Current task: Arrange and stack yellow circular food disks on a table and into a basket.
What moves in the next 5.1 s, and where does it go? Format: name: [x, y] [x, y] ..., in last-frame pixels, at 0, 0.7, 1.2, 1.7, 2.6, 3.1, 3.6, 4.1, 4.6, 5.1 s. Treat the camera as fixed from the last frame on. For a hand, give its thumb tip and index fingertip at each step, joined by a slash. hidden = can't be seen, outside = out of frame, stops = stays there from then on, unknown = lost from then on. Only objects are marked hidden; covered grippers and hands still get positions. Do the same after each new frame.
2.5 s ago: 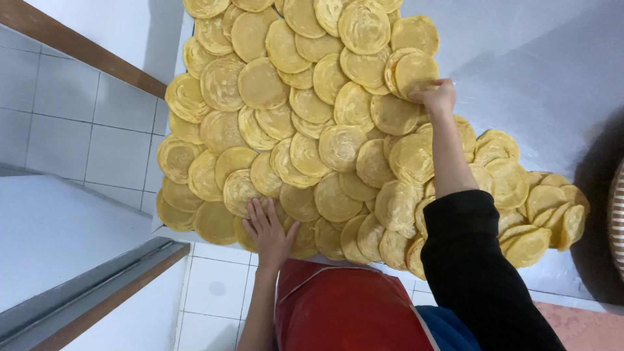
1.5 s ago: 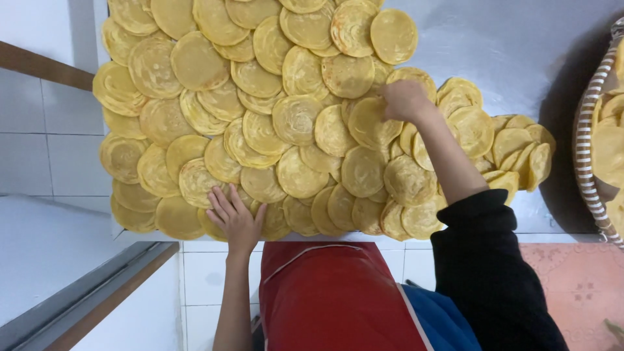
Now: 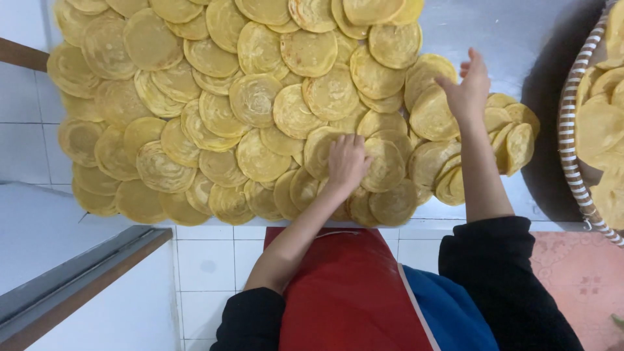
yellow food disk: [436, 112] [442, 59] [392, 93] stops
yellow food disk: [327, 151] [314, 144] [316, 169] stops
yellow food disk: [380, 164] [380, 164] [377, 146] [381, 161] [369, 143] stops
small stack of yellow disks: hidden [428, 96] [435, 69] [443, 88] stops
yellow food disk: hidden hidden hidden hidden hidden [502, 165] [505, 231] [461, 228] [425, 227] [425, 227]
yellow food disk: hidden hidden hidden hidden [432, 206] [440, 201] [455, 218] [430, 220] [435, 215] [423, 225]
yellow food disk: hidden hidden hidden hidden hidden hidden hidden hidden [495, 163] [518, 205]
left hand: [370, 155]/[360, 136] [341, 146]/[333, 131] [373, 191]/[377, 167] [427, 186]/[436, 148] [408, 206]/[413, 185] [426, 206]/[437, 195] [440, 216]/[443, 209] [432, 225]/[424, 202] [437, 219]/[438, 211] [418, 213]/[423, 198]
right hand: [437, 77]/[475, 49] [471, 55]/[478, 47] [446, 58]/[461, 54] [458, 194]/[458, 174] [439, 215]/[457, 207] [483, 182]/[518, 175] [514, 244]/[512, 230] [460, 249]/[466, 223] [491, 175]/[511, 142] [534, 213]/[538, 199]

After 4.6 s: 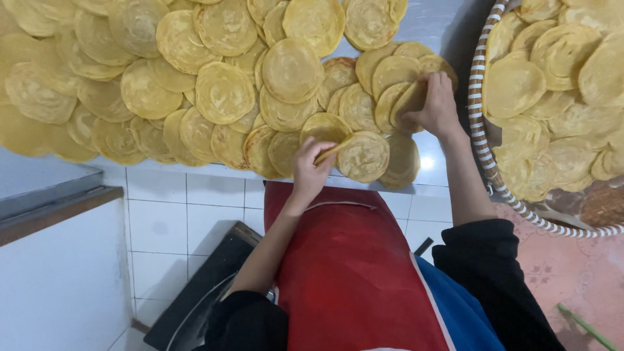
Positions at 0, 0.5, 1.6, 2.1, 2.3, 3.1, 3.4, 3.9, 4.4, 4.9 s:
yellow food disk: [331, 149] [325, 163] [293, 169] stops
yellow food disk: [409, 105] [417, 143] [377, 164] [377, 164] [377, 164] [377, 164] [377, 164] [377, 164] hidden hidden
yellow food disk: hidden [421, 83] [405, 88] [374, 28] [357, 15] stops
yellow food disk: hidden hidden hidden hidden [356, 122] [396, 35] [383, 38] stops
oval yellow food disk: [513, 88] [513, 88] [513, 88] [513, 88] [513, 88] [513, 88] [513, 88] [513, 88] [513, 88] [516, 161]
stack of yellow disks: hidden hidden [574, 90] [574, 90] [574, 90] [574, 90] [574, 90] [574, 90] [574, 90] [579, 136]
left hand: [335, 154]/[333, 145] [320, 150]/[322, 131] [316, 41]/outside [333, 123]/[318, 90] [342, 126]/[340, 112] [343, 113]/[345, 103] [336, 107]/[339, 89] [346, 113]/[366, 82] [466, 136]/[481, 114] [498, 152]/[500, 130]
right hand: [403, 117]/[421, 79] [427, 149]/[433, 134] [383, 88]/[397, 30] [400, 31]/[408, 3] [357, 129]/[358, 87] [427, 41]/[434, 29] [359, 109]/[395, 75] [400, 133]/[424, 122] [539, 158]/[581, 167] [588, 152]/[616, 156]

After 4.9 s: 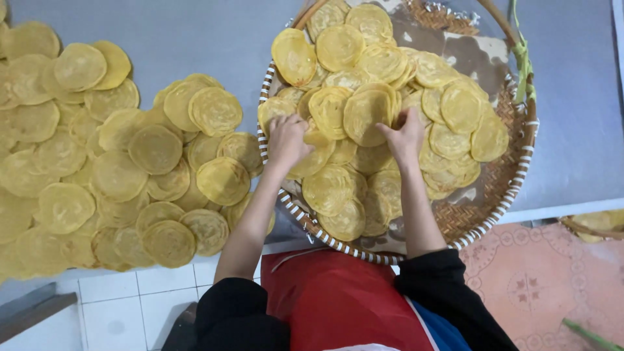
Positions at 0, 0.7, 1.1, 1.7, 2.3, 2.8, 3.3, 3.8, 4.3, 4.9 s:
oval yellow food disk: [310, 153] [223, 107] [200, 88] [200, 88] [200, 88] [200, 88] [200, 88] [200, 88] [201, 96] [202, 25]
stack of yellow disks: [371, 115] [386, 98] [277, 8] [115, 46] [140, 58] [140, 58] [140, 58] hidden hidden hidden
left hand: [312, 151]/[303, 133] [219, 115]/[193, 102] [221, 120]/[189, 115] [101, 41]/[62, 51] [79, 76]/[50, 69] [133, 45]/[85, 24] [136, 56]/[120, 46] [131, 89]/[110, 70] [187, 74]/[193, 67] [199, 36]/[174, 21]
right hand: [378, 125]/[400, 121] [398, 99]/[412, 99] outside [235, 90]/[231, 71] [251, 130]/[236, 97] [248, 132]/[238, 102] [250, 133]/[242, 104] [250, 132]/[241, 103] [250, 129]/[243, 100] [244, 130]/[240, 101]

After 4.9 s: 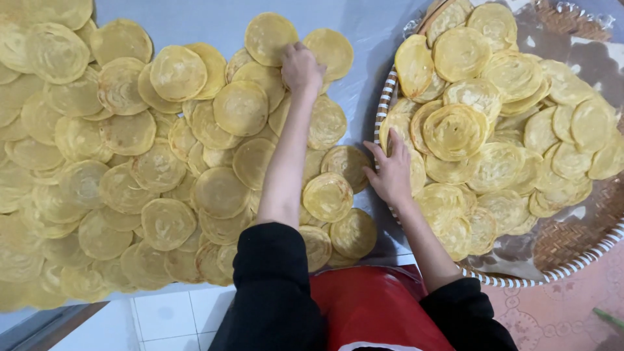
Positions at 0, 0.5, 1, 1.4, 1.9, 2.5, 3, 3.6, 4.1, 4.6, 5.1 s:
round woven basket with striped rim: [502, 137] [502, 137] [502, 137] [502, 137] [502, 137] [502, 137] [502, 137] [504, 174] [502, 164] [504, 145] [504, 145]
stack of yellow disks: [454, 132] [454, 132] [454, 132] [454, 132] [437, 126] [439, 111] [313, 120] stops
yellow food disk: hidden hidden hidden hidden [390, 168] [437, 171] [396, 242] [385, 257] [339, 239] [346, 245] [392, 265]
yellow food disk: hidden hidden hidden hidden hidden hidden hidden [448, 260] [448, 260] [448, 260] [470, 248]
stack of yellow disks: hidden hidden hidden hidden hidden hidden hidden outside outside [530, 312] [561, 298]
left hand: [323, 65]/[300, 49] [337, 70]/[306, 44] [280, 172]/[274, 156] [308, 161]/[294, 133] [427, 128]/[417, 91] [434, 177]/[413, 158] [394, 241]/[379, 222] [384, 252]/[373, 225] [353, 262]/[357, 250] [336, 227]/[328, 211] [446, 230]/[449, 198]
right hand: [364, 171]/[367, 144] [382, 173]/[370, 144] [369, 186]/[365, 153] [368, 194]/[361, 162] [451, 135]/[481, 111] [453, 124]/[457, 110] [424, 165]/[437, 139] [448, 275]/[443, 259] [494, 271]/[514, 246] [464, 233]/[499, 212] [491, 246]/[505, 233]

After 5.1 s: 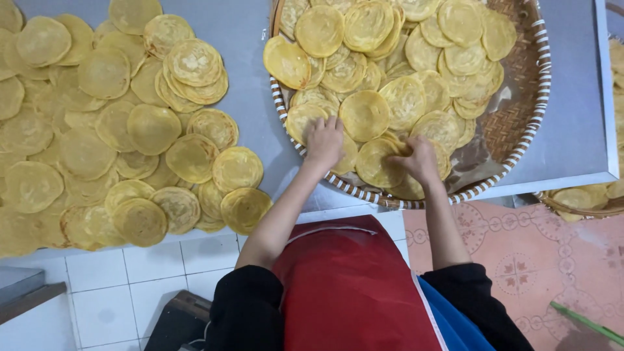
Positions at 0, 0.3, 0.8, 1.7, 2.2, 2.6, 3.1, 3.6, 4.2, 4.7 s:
stack of yellow disks: [195, 64] [195, 64] [195, 64] [195, 64] [195, 64] [195, 64] [192, 42] [214, 36] [197, 55] [197, 62]
yellow food disk: [340, 153] [354, 157] [268, 215] [267, 206] hidden hidden hidden hidden hidden hidden
stack of yellow disks: [382, 162] [407, 161] [361, 108] [216, 176] [193, 179] [164, 153] [185, 142] stops
yellow food disk: hidden hidden hidden hidden hidden [257, 123] [214, 99] stops
left hand: [343, 153]/[339, 121] [349, 153]/[348, 151] [268, 214]/[258, 212] [218, 181]/[224, 168] [203, 176]/[188, 174] [170, 145]/[162, 141] [192, 57]/[156, 26] [193, 19]/[187, 11] [177, 50]/[172, 45] [215, 150]/[200, 122]
right hand: [388, 161]/[401, 147] [410, 156]/[412, 147] [384, 105]/[402, 64] [289, 147]/[292, 125] [237, 170]/[234, 144] [238, 131]/[242, 113] [281, 164]/[284, 151] [291, 166]/[292, 158] [286, 162]/[286, 155] [262, 158]/[268, 144]

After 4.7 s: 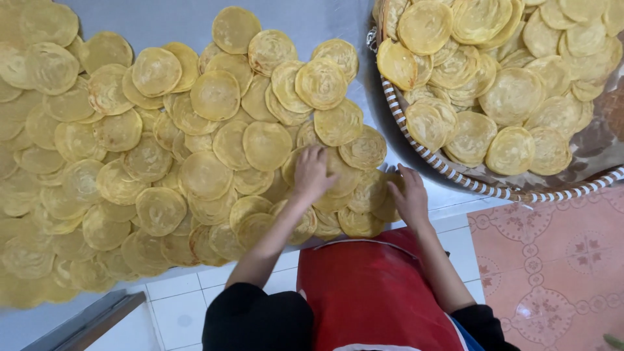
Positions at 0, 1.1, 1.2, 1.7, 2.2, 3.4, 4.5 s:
yellow food disk: [388, 197] [400, 207] [388, 202] [388, 202] [388, 202] [388, 202] hidden
yellow food disk: [510, 150] [510, 150] [510, 150] [490, 166] [528, 111] [297, 172] hidden
yellow food disk: [428, 123] [428, 123] [428, 123] [428, 123] [422, 132] [266, 243] hidden
left hand: [339, 174]/[324, 146] [357, 158]/[352, 137] [355, 158]/[349, 137] [379, 177]/[376, 165] [444, 131]/[453, 120] [268, 225]/[256, 213] [15, 68]/outside
right hand: [391, 182]/[398, 167] [418, 200]/[422, 194] [422, 199]/[435, 184] [477, 169]/[503, 139] [510, 119]/[560, 85] [311, 149]/[300, 128] outside

